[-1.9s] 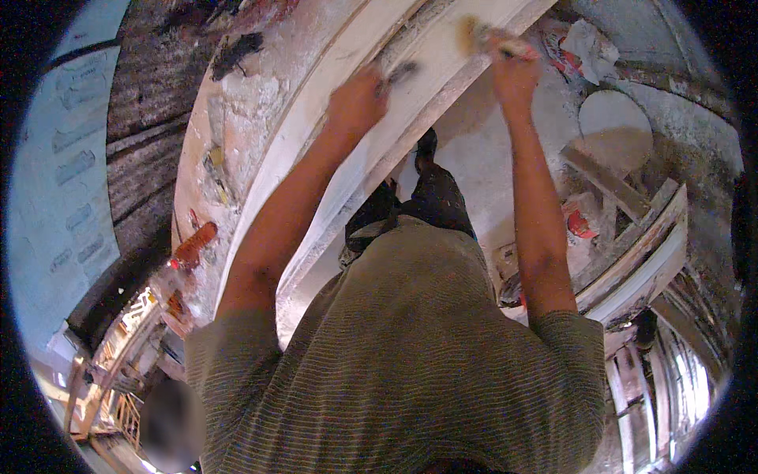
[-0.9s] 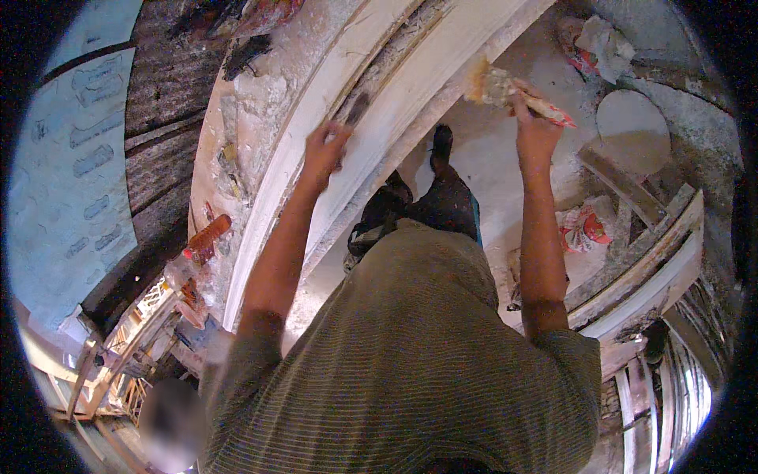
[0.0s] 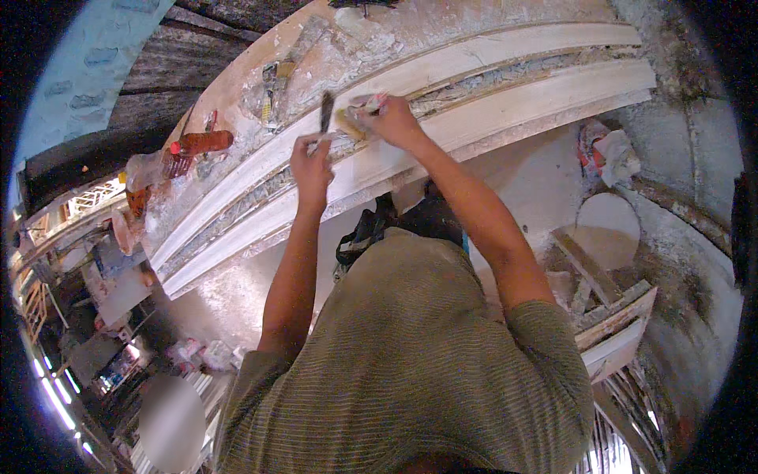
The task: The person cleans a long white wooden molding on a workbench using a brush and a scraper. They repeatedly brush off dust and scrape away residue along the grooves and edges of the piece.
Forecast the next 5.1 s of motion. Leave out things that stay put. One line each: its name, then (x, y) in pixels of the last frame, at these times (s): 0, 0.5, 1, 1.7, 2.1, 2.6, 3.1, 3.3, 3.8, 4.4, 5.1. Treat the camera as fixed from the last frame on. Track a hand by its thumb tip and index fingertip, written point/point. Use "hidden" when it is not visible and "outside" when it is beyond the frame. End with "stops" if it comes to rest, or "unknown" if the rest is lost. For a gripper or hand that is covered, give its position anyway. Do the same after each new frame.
paintbrush with red-tipped handle: (362, 114) (349, 105) (341, 167) (510, 195) (525, 205) (488, 197) (438, 189) (443, 192) (430, 173) (386, 135) (490, 174)
small metal scraper: (324, 121) (277, 202) (283, 200) (355, 152) (344, 156) (352, 156) (377, 143) (367, 147) (354, 124) (312, 165) (360, 140)
left hand: (329, 140)/(324, 141) (278, 218)/(277, 220) (285, 209)/(282, 205) (339, 163)/(339, 153) (332, 160)/(330, 151) (335, 162)/(334, 153) (356, 156)/(356, 147) (352, 156)/(351, 148) (352, 135)/(348, 127) (318, 167)/(315, 162) (354, 150)/(352, 158)
right hand: (383, 101)/(393, 93) (365, 96)/(370, 87) (361, 156)/(356, 145) (506, 201)/(510, 191) (522, 207)/(528, 199) (485, 197)/(488, 188) (433, 193)/(439, 184) (438, 197)/(443, 187) (423, 176)/(428, 167) (398, 119)/(406, 112) (494, 173)/(495, 166)

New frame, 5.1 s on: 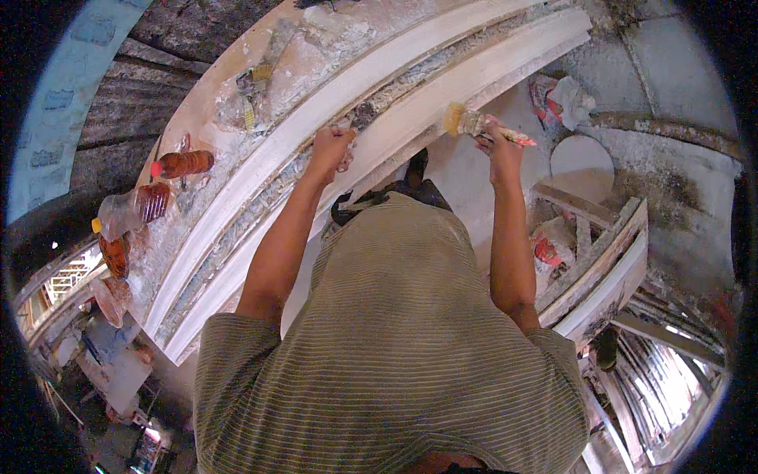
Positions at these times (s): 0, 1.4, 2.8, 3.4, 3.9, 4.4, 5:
paintbrush with red-tipped handle: (487, 126) (408, 106) (488, 107) (537, 84) (559, 73) (599, 79) (548, 3)
small metal scraper: (356, 124) (338, 124) hidden (476, 28) (463, 3) (525, 32) (509, 105)
left hand: (352, 135)/(351, 145) (335, 139)/(334, 142) (485, 99)/(481, 94) (472, 38)/(469, 40) (464, 13)/(463, 16) (533, 43)/(526, 46) (519, 112)/(514, 119)
right hand: (491, 122)/(488, 119) (366, 110)/(365, 100) (459, 77)/(470, 68) (523, 60)/(529, 58) (549, 52)/(554, 48) (598, 64)/(598, 64) (545, 2)/outside

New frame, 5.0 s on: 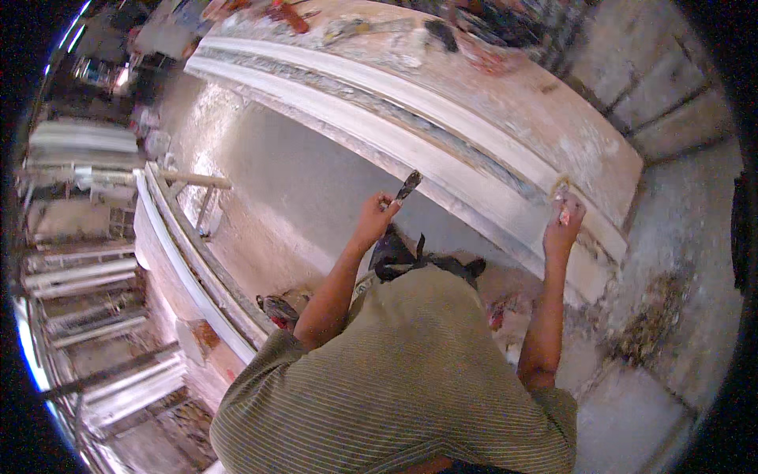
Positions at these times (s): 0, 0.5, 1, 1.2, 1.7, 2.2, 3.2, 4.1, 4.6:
paintbrush with red-tipped handle: (564, 203) (325, 109) (291, 75) (351, 81) (311, 43) (291, 54) (308, 71) (341, 90) (313, 109)
small metal scraper: (404, 191) (269, 153) (240, 108) (257, 85) (268, 64) (260, 65) (261, 69) (294, 58) (318, 57)
left hand: (400, 200)/(395, 202) (268, 164)/(268, 166) (236, 118)/(236, 121) (249, 96)/(249, 95) (262, 71)/(266, 68) (252, 72)/(254, 71) (252, 76)/(252, 75) (286, 60)/(288, 64) (309, 58)/(311, 62)
right hand: (559, 196)/(561, 191) (324, 109)/(327, 105) (285, 77)/(295, 77) (345, 79)/(355, 82) (309, 43)/(316, 44) (287, 56)/(293, 54) (306, 71)/(311, 73) (337, 90)/(343, 91) (311, 109)/(318, 111)

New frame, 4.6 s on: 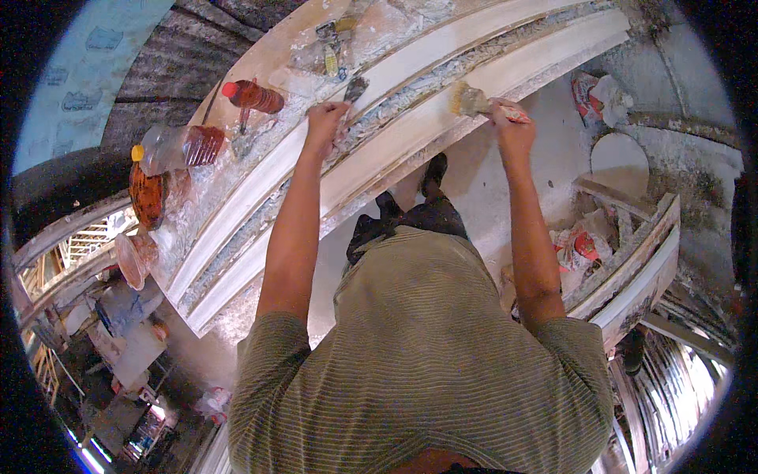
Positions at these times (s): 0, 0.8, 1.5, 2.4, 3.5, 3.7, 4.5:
paintbrush with red-tipped handle: (487, 105) (433, 62) (470, 131) (457, 164) (466, 147) (472, 141) (532, 105)
small metal scraper: (352, 96) (360, 134) (358, 191) (411, 153) (414, 143) (435, 129) (473, 104)
left hand: (347, 106)/(348, 111) (357, 148)/(356, 151) (359, 197)/(354, 191) (398, 168)/(394, 161) (409, 157)/(399, 155) (433, 144)/(420, 141) (474, 116)/(459, 115)
right hand: (491, 105)/(491, 102) (439, 64)/(436, 61) (477, 133)/(477, 129) (467, 166)/(468, 165) (475, 142)/(469, 140) (488, 138)/(480, 135) (543, 100)/(538, 100)

